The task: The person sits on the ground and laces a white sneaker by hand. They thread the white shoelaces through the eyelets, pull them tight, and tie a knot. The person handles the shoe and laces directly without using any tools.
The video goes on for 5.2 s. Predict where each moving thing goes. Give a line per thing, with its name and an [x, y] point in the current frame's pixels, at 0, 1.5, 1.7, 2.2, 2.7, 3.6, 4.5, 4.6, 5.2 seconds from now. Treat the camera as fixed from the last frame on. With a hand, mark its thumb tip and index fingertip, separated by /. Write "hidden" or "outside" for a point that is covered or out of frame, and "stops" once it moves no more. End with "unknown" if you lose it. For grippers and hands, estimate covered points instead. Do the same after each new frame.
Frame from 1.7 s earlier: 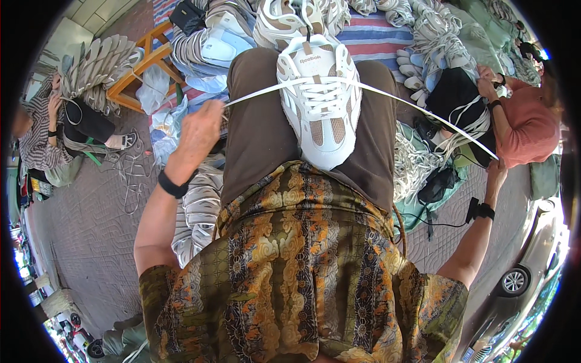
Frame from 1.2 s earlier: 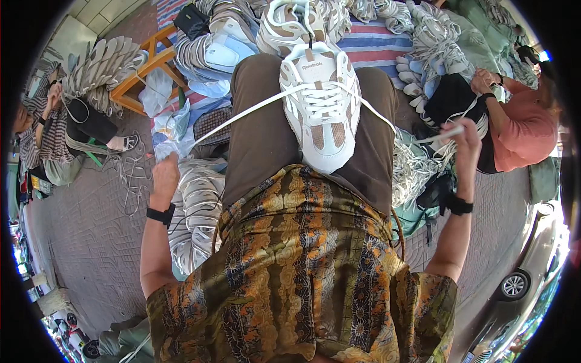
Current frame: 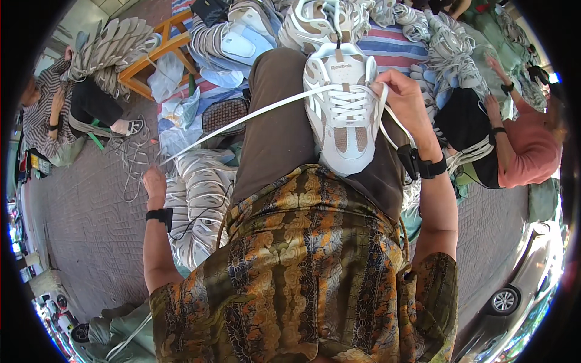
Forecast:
white and beige sneaker: [344, 110] [349, 112] [335, 109] [333, 113] [331, 114] [335, 115] [334, 116] [335, 115] [345, 110]
white shoelace: [347, 100] [351, 102] [339, 103] [338, 106] [337, 106] [336, 107] [333, 110] [335, 108] [362, 140]
left hand: [157, 168]/[157, 169] [324, 84]/[331, 78] [303, 88]/[314, 76] [302, 86]/[315, 77] [294, 89]/[303, 87] [294, 86]/[308, 91] [314, 88]/[313, 83] [318, 86]/[318, 86] [348, 259]/[376, 263]
right hand: [374, 85]/[377, 88] [376, 88]/[377, 88] [369, 91]/[366, 83] [361, 89]/[351, 75] [350, 81]/[351, 79] [351, 85]/[352, 83] [347, 92]/[343, 85] [347, 89]/[345, 80] [179, 116]/[189, 105]

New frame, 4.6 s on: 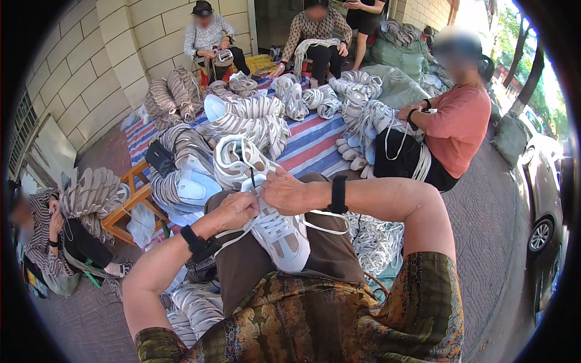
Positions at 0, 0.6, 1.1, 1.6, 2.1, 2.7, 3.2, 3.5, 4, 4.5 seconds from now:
white shoelace: [273, 223] [279, 247] [267, 222] [272, 216] stops
left hand: [254, 213]/[254, 212] [313, 326]/[331, 320] [255, 120]/[265, 121] [239, 218]/[237, 211] [232, 215]/[233, 211] [226, 223]/[225, 223] [229, 226]/[228, 227] [227, 232]/[227, 234] [225, 231]/[227, 234] [227, 237]/[229, 239]
right hand: [276, 205]/[272, 199] [164, 263]/[168, 256] [284, 176]/[276, 174] [307, 215]/[303, 209] [308, 208]/[308, 207] [315, 192]/[308, 184] [312, 185]/[311, 184] [305, 169]/[298, 169] [326, 202]/[325, 198] [301, 166]/[302, 177]

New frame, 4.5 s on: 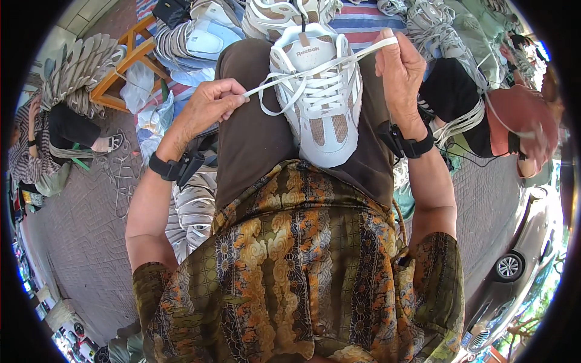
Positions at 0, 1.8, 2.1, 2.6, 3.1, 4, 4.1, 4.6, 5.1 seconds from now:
left hand: [242, 98]/[244, 102] [201, 110]/[200, 116] [170, 107]/[167, 116] [131, 117]/[132, 124] [220, 83]/[219, 81] [287, 100]/[291, 83] [289, 95]/[294, 78] [282, 81]/[291, 64] [269, 74]/[271, 62]
right hand: [385, 37]/[377, 51] [367, 54]/[370, 64] [358, 68]/[359, 74] [347, 77]/[348, 73] [342, 69]/[339, 57] [448, 48]/[443, 45] [462, 47]/[454, 42] [491, 39]/[483, 23] [408, 22]/[403, 16]

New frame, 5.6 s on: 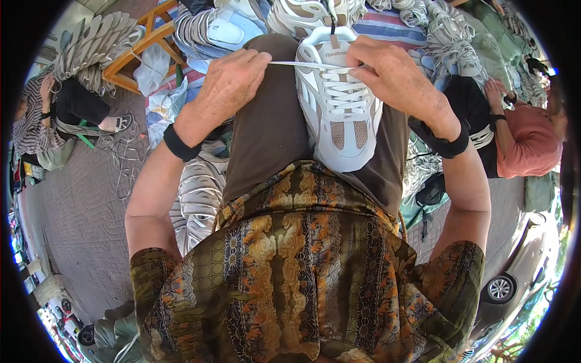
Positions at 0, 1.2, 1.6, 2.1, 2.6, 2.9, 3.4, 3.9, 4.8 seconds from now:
left hand: [259, 67]/[265, 58] [142, 131]/[143, 131] [168, 101]/[174, 93] [299, 69]/[308, 64] [295, 64]/[304, 59] [297, 75]/[309, 70] [305, 71]/[310, 65] [298, 72]/[314, 58] [294, 70]/[308, 69]
right hand: [356, 69]/[356, 60] [487, 153]/[486, 152] [436, 105]/[432, 93] [379, 68]/[378, 62] [385, 70]/[378, 59] [375, 67]/[374, 59] [376, 64]/[374, 57] [384, 69]/[374, 54] [363, 77]/[356, 64]

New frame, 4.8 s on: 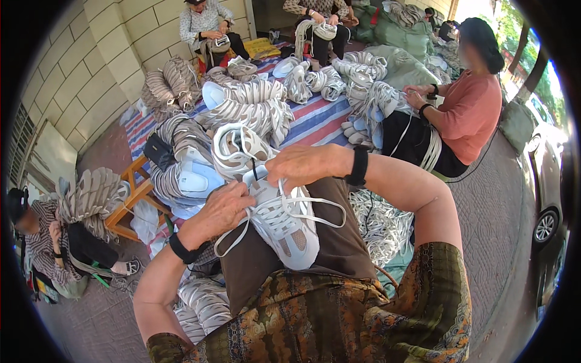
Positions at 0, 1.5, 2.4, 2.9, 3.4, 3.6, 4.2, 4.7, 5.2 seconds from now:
white shoelace: [277, 212] [274, 243] [278, 207] [276, 204] [270, 209] stops
left hand: [242, 210]/[251, 206] [317, 312]/[329, 307] [241, 217]/[240, 213] [217, 223]/[218, 226] [161, 250]/[163, 256] [174, 244]/[176, 249] [241, 229]/[238, 220] [260, 211]/[257, 209] [254, 211]/[252, 204]
right hand: [289, 192]/[280, 186] [172, 241]/[181, 240] [322, 195]/[315, 188] [303, 156]/[302, 155] [289, 180]/[293, 179] [287, 181]/[292, 179] [292, 211]/[292, 204] [288, 195]/[291, 196] [293, 168]/[295, 176]

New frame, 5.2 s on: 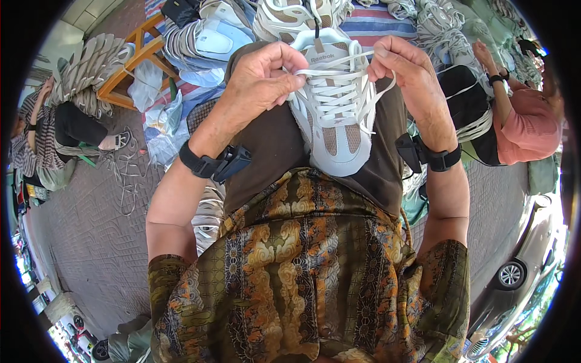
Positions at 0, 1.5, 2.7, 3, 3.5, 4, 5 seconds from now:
left hand: [306, 81]/[304, 71] [270, 63]/[271, 58] [305, 107]/[301, 100] [293, 102]/[292, 96] [272, 70]/[276, 69] [292, 85]/[286, 81] [288, 85]/[291, 74]
right hand: [381, 50]/[377, 60] [347, 62]/[344, 56] [363, 50]/[356, 50] [373, 44]/[365, 41] [395, 61]/[384, 47] [379, 59]/[380, 64] [398, 41]/[393, 51]

